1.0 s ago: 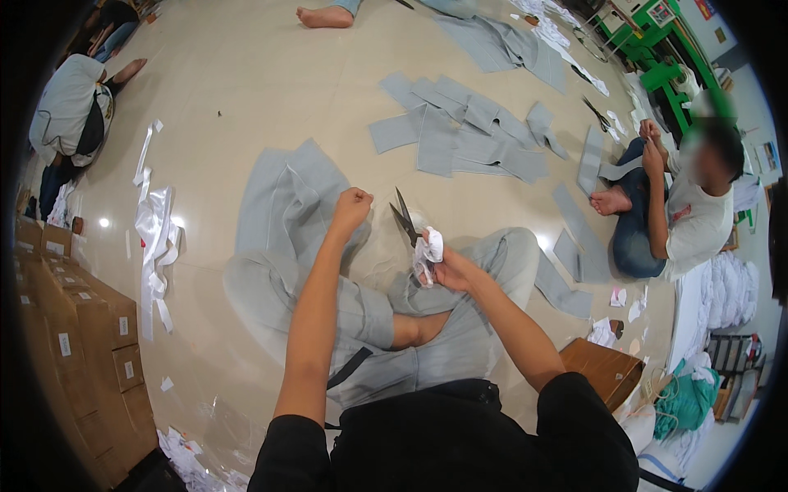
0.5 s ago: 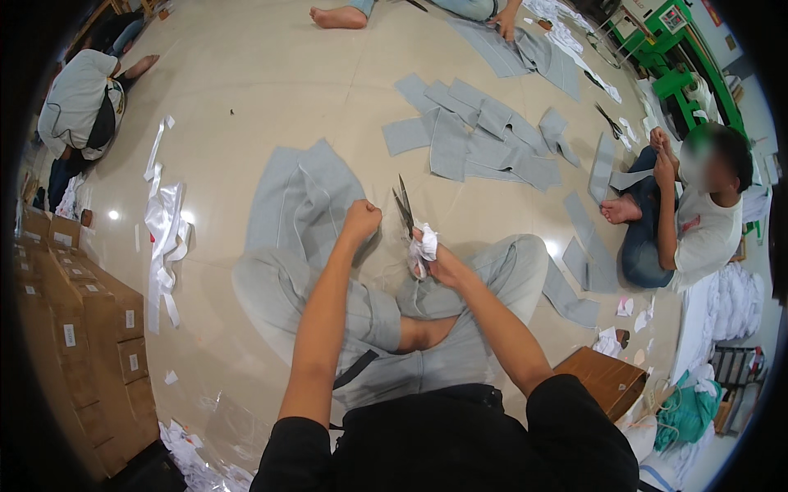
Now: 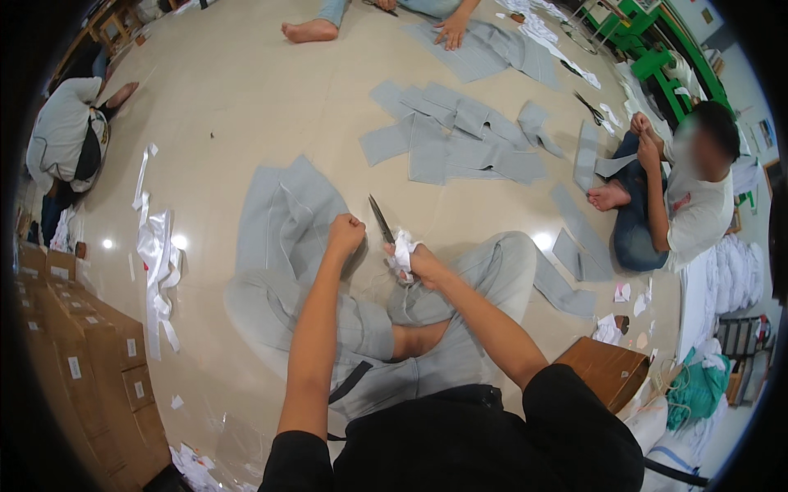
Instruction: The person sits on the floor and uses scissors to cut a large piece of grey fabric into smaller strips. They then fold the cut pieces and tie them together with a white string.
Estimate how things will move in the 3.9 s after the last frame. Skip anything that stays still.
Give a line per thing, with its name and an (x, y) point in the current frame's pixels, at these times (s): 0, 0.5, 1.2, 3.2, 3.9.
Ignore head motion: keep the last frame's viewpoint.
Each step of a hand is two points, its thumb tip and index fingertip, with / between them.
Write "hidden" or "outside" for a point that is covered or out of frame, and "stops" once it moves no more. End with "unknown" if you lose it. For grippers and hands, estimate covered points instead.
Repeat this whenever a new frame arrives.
scissors with white cloth-wrapped handles: (392, 241) (407, 227) (554, 325) (540, 346) (611, 396)
small whitish wad of scraps: hidden hidden (447, 248) (155, 128) (267, 181)
left hand: (361, 225)/(358, 229) (369, 244)/(368, 246) (418, 189)/(405, 171) (187, 59)/(148, 47) (282, 144)/(297, 166)
right hand: (387, 244)/(395, 258) (397, 240)/(410, 251) (529, 339)/(549, 341) (541, 346)/(545, 344) (627, 399)/(626, 398)

